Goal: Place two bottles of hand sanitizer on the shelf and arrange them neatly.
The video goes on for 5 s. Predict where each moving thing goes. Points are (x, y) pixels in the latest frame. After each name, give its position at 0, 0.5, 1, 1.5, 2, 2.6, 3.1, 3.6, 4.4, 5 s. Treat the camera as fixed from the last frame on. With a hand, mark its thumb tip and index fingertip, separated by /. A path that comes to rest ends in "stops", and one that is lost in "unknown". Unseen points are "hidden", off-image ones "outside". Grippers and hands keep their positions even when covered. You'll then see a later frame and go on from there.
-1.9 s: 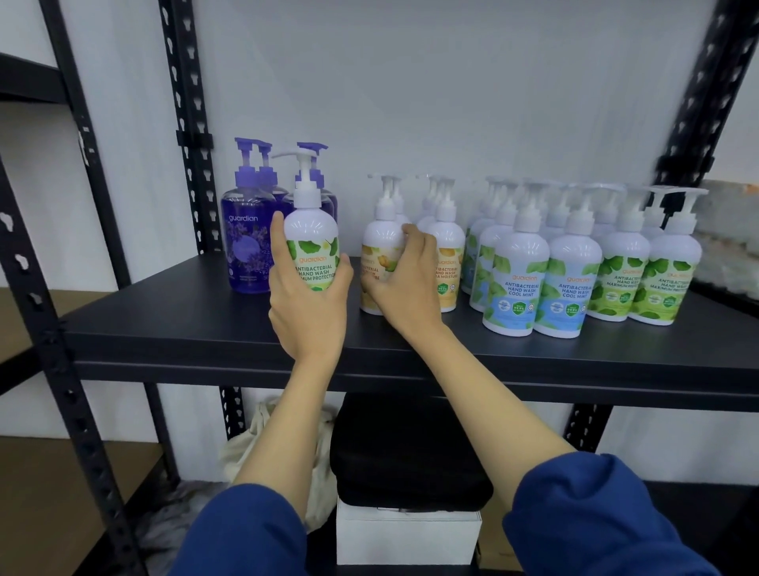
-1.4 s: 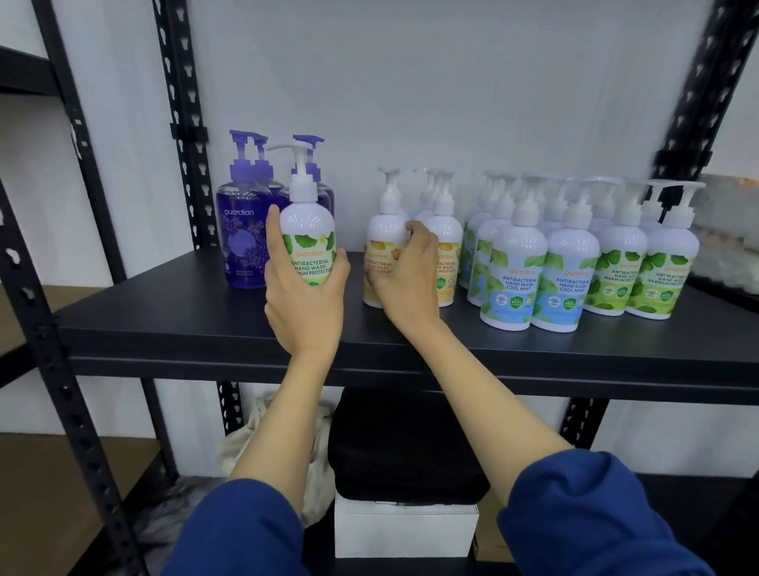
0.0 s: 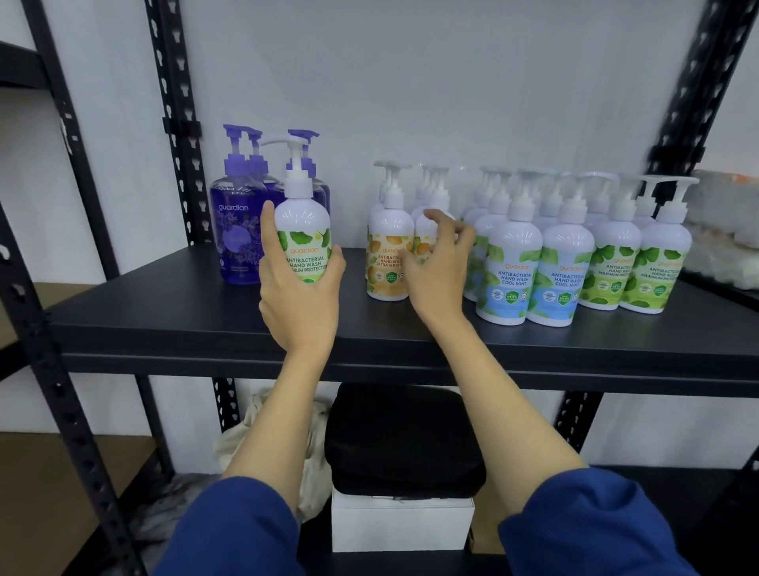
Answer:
white pump bottle with green label: (302, 232) (306, 233) (309, 230) (518, 212) (650, 247) (645, 267) (695, 272) (702, 274) stops
left hand: (336, 246)/(263, 206) (339, 248)/(266, 207) (343, 245)/(271, 203) (559, 221)/(478, 166) (686, 257)/(610, 213) (678, 291)/(604, 246) (720, 317)/(659, 254) (718, 302)/(682, 266) (722, 315)/(665, 250) (718, 317)/(663, 250)
right hand: (407, 252)/(428, 209) (394, 278)/(401, 213) (408, 268)/(405, 227) (666, 285)/(661, 285) (708, 329)/(680, 334) (718, 330)/(690, 330) (748, 339)/(727, 333) stops

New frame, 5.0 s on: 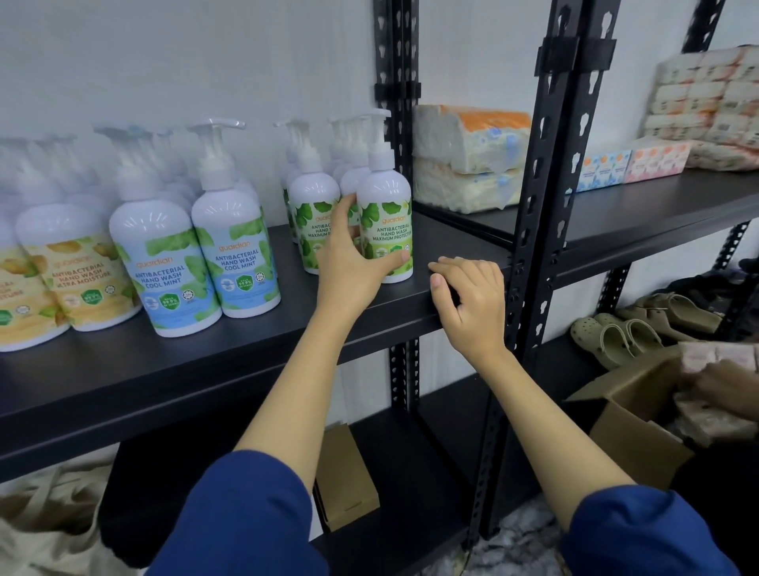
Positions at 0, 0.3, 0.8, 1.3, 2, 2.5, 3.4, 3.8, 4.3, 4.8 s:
left hand: (409, 256)/(356, 197) (389, 257)/(364, 235) (189, 355)/(196, 332) unknown
right hand: (438, 268)/(433, 266) (436, 272)/(433, 268) (322, 369)/(330, 373) outside outside outside outside outside unknown

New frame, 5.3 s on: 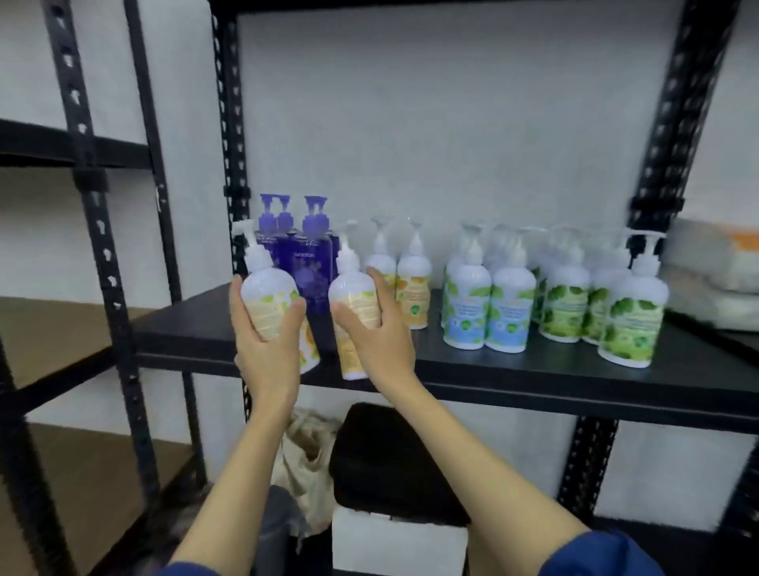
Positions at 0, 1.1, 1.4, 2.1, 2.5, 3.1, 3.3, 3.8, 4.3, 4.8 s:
white pump bottle with yellow label: (356, 316) (409, 298) (408, 297) (410, 295) stops
white pump bottle with yellow label: (275, 309) (346, 280) (346, 280) (345, 281) (346, 280) (346, 281) (346, 281) (358, 286) (365, 292) (369, 293)
left hand: (297, 297)/(236, 274) (370, 274)/(322, 247) (370, 275)/(322, 248) (370, 276)/(320, 248) (371, 277)/(321, 250) (370, 278)/(321, 250) (370, 278)/(321, 250) (383, 282)/(338, 253) (377, 319)/(347, 266) (392, 316)/(346, 274)
right hand: (336, 300)/(367, 263) (397, 324)/(427, 268) (390, 325)/(423, 264) (391, 325)/(421, 267) (393, 329)/(420, 265) (398, 318)/(427, 265) (397, 318)/(428, 264) (421, 354)/(433, 347) stops

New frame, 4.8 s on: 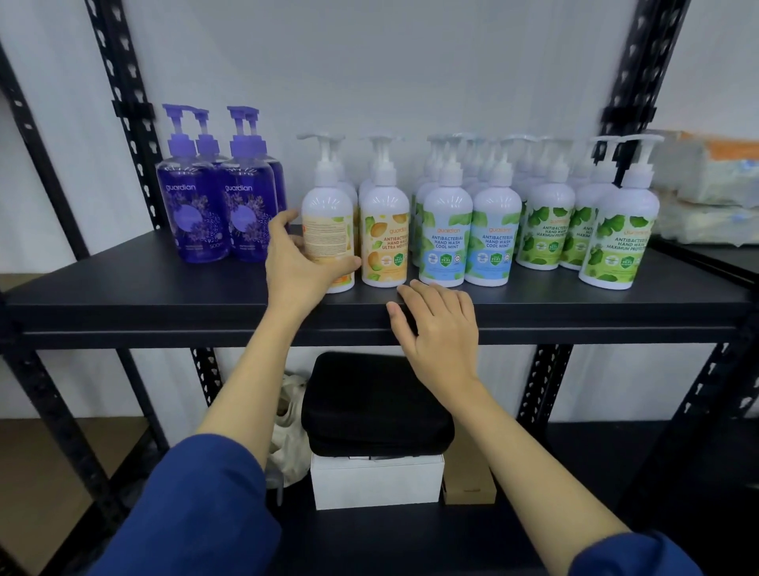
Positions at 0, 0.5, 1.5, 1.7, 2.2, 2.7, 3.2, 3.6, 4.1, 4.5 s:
left hand: (359, 256)/(297, 209) (357, 252)/(298, 218) (365, 260)/(300, 214) (350, 262)/(302, 217) (355, 264)/(308, 198) (355, 264)/(312, 197) (358, 263)/(311, 198) (359, 265)/(316, 211) (250, 298)/(233, 273) outside
right hand: (396, 297)/(408, 287) (396, 298)/(407, 288) (396, 299)/(407, 288) (396, 299)/(407, 288) (395, 298)/(407, 288) (396, 298)/(407, 287) (396, 298)/(408, 288) (396, 299)/(407, 289) (352, 326)/(357, 324) (105, 543)/(127, 529)

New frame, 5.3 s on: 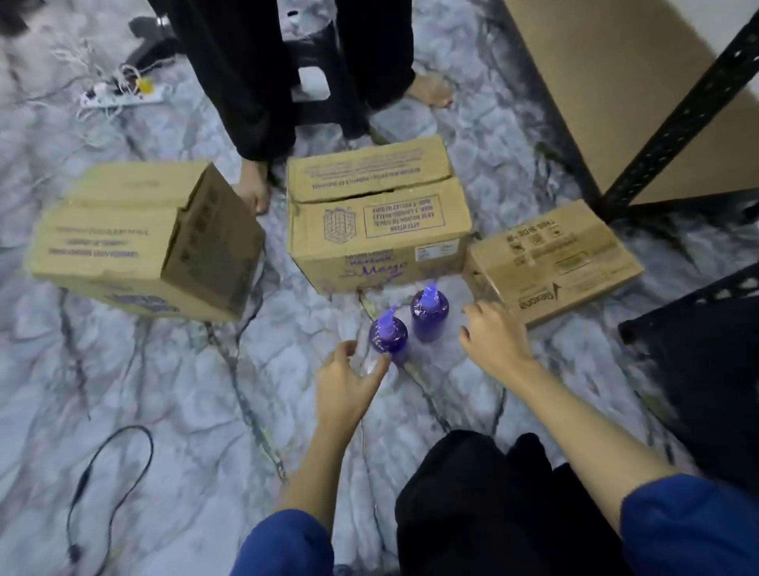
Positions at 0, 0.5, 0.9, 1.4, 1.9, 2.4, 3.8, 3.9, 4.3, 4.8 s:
white pump bottle with green label: hidden (382, 377) (380, 379) (350, 345) (426, 207) hidden hidden hidden hidden hidden
purple pump bottle: (429, 312) (431, 311) (431, 309) (441, 289) (572, 172) hidden hidden hidden hidden hidden
left hand: (388, 355)/(357, 344) (404, 387)/(381, 373) (402, 381)/(380, 376) (376, 335)/(330, 324) (462, 202)/(403, 166) unknown
right hand: (475, 351)/(476, 332) (419, 339)/(438, 298) (414, 333)/(435, 298) (418, 294)/(450, 262) (524, 165)/(624, 97) unknown

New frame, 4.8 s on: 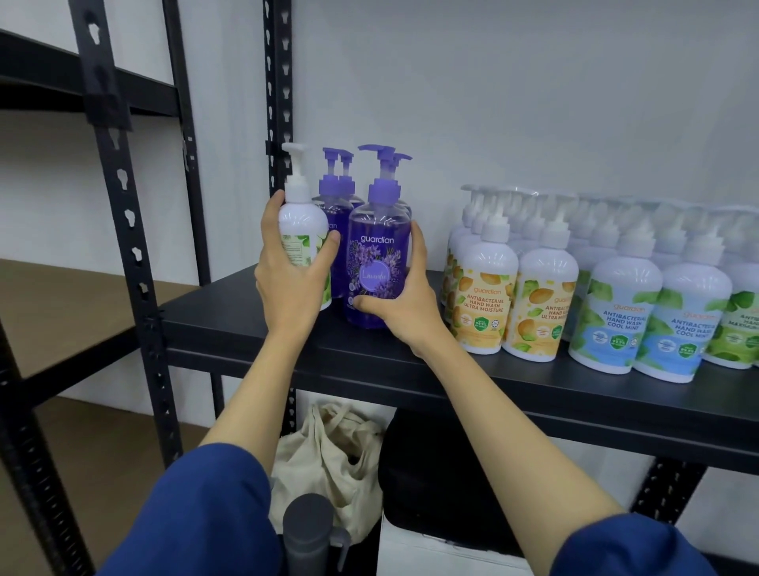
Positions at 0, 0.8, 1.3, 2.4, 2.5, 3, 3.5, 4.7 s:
white pump bottle with green label: (304, 241) (305, 241) (302, 246) outside outside outside outside outside
left hand: (334, 230)/(278, 192) (335, 232)/(281, 194) (336, 235)/(277, 193) outside outside outside outside/(755, 277) outside
right hand: (350, 301)/(403, 224) (344, 301)/(404, 223) (376, 321)/(391, 304) outside outside outside stops

